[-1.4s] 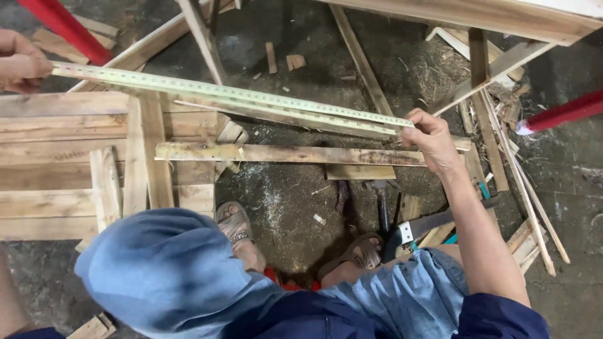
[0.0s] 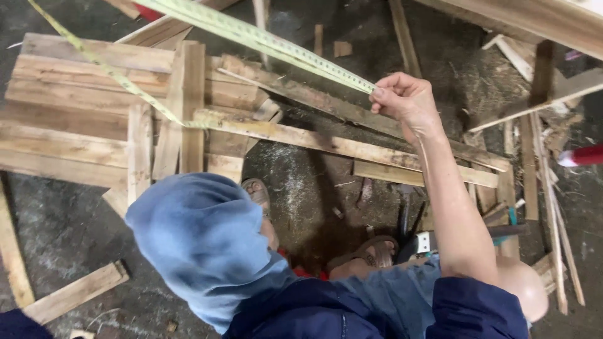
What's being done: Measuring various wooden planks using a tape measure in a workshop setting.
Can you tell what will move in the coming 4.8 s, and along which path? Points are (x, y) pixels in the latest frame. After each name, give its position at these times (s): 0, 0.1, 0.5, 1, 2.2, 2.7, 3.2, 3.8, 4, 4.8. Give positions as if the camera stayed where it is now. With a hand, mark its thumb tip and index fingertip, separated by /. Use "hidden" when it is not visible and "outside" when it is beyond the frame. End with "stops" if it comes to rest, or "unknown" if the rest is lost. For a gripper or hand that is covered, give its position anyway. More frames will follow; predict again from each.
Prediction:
pale yellow-green measuring tape: (217, 21) (199, 40) (268, 127) (268, 132) (262, 135) (260, 136) (262, 137) (263, 138) (262, 139) (257, 131)
right hand: (375, 92)/(378, 87) (376, 101)/(380, 97) (391, 143)/(394, 140) (382, 147)/(386, 145) (369, 157)/(374, 158) (368, 158)/(373, 160) (368, 160)/(376, 167) (366, 159)/(368, 164) (365, 159)/(365, 167) (366, 158)/(371, 164)

